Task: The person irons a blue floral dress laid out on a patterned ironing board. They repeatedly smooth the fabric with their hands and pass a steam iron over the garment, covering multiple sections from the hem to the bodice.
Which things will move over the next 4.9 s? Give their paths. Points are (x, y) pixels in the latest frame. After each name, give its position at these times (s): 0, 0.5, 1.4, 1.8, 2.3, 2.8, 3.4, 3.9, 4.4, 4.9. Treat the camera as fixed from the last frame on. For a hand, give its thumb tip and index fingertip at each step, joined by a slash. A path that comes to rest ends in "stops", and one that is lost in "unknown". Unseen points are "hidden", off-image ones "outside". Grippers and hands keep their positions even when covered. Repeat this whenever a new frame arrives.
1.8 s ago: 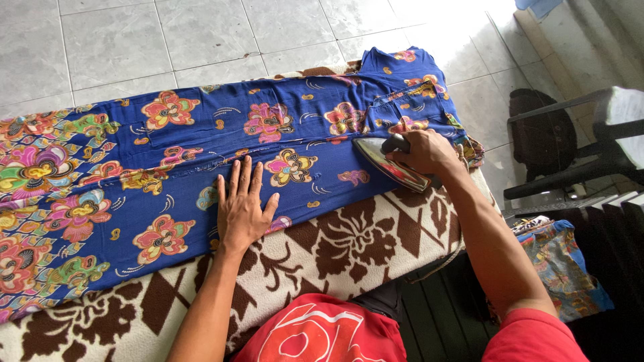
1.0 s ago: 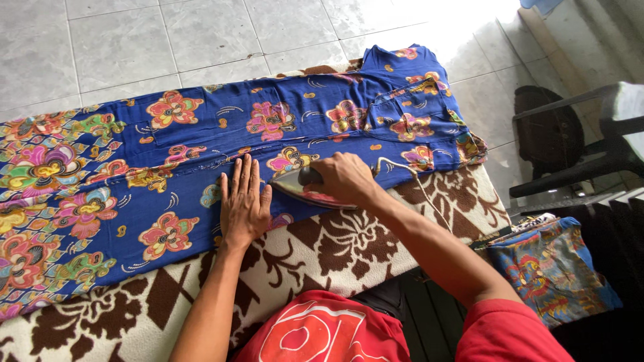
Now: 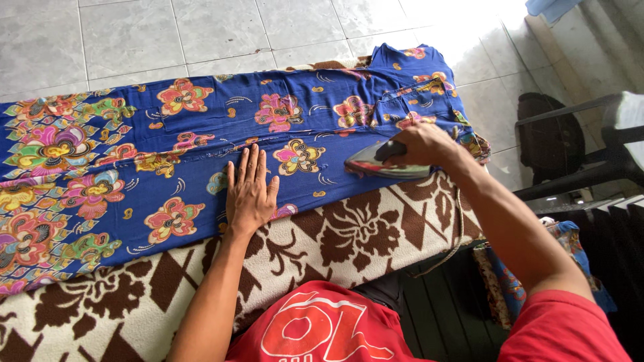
corded clothes iron: (388, 160) (335, 182) (371, 143) (390, 141) (345, 149) (283, 152) (347, 159) (379, 153) (330, 173) (303, 166)
right hand: (388, 163)/(394, 150) (325, 190)/(343, 175) (358, 136)/(377, 129) (377, 137)/(391, 128) (332, 140)/(351, 139) (264, 145)/(287, 139) (335, 149)/(355, 147) (367, 150)/(383, 143) (316, 165)/(339, 164) (288, 158)/(309, 153)

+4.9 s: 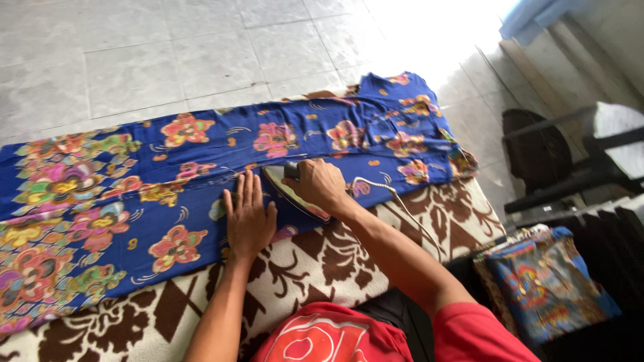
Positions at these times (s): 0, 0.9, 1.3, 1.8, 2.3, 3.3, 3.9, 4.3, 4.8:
corded clothes iron: (297, 189) (392, 175) (403, 172) (330, 198) (291, 191) (416, 175) (381, 191) (295, 208) (300, 186)
left hand: (273, 203)/(253, 174) (270, 201)/(249, 172) (270, 201)/(249, 172) (267, 199)/(248, 172) (267, 199)/(245, 173) (268, 202)/(245, 174) (267, 200)/(245, 173) (257, 197)/(241, 172) (266, 200)/(242, 176)
right hand: (282, 182)/(302, 176) (378, 166)/(399, 161) (391, 166)/(407, 161) (321, 188)/(336, 189) (282, 176)/(296, 171) (406, 165)/(423, 160) (375, 185)/(380, 181) (287, 200)/(304, 197) (292, 173)/(305, 169)

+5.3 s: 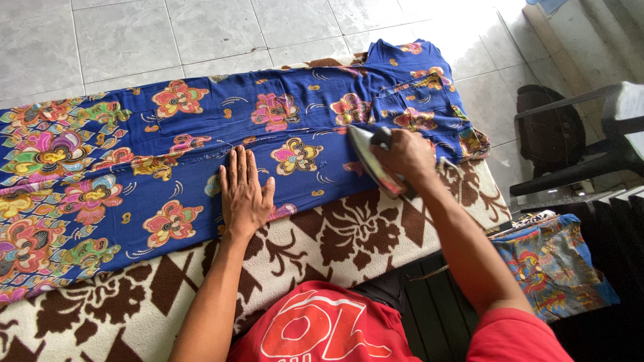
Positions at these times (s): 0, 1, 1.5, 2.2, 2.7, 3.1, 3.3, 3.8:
corded clothes iron: (377, 158) (370, 174) (288, 181) (356, 157) (376, 159) (337, 180) (322, 187) (367, 170)
right hand: (373, 146)/(385, 147) (364, 164)/(372, 164) (280, 169)/(293, 159) (354, 143)/(363, 140) (373, 147)/(379, 144) (334, 167)/(340, 168) (315, 176)/(328, 172) (364, 157)/(373, 161)

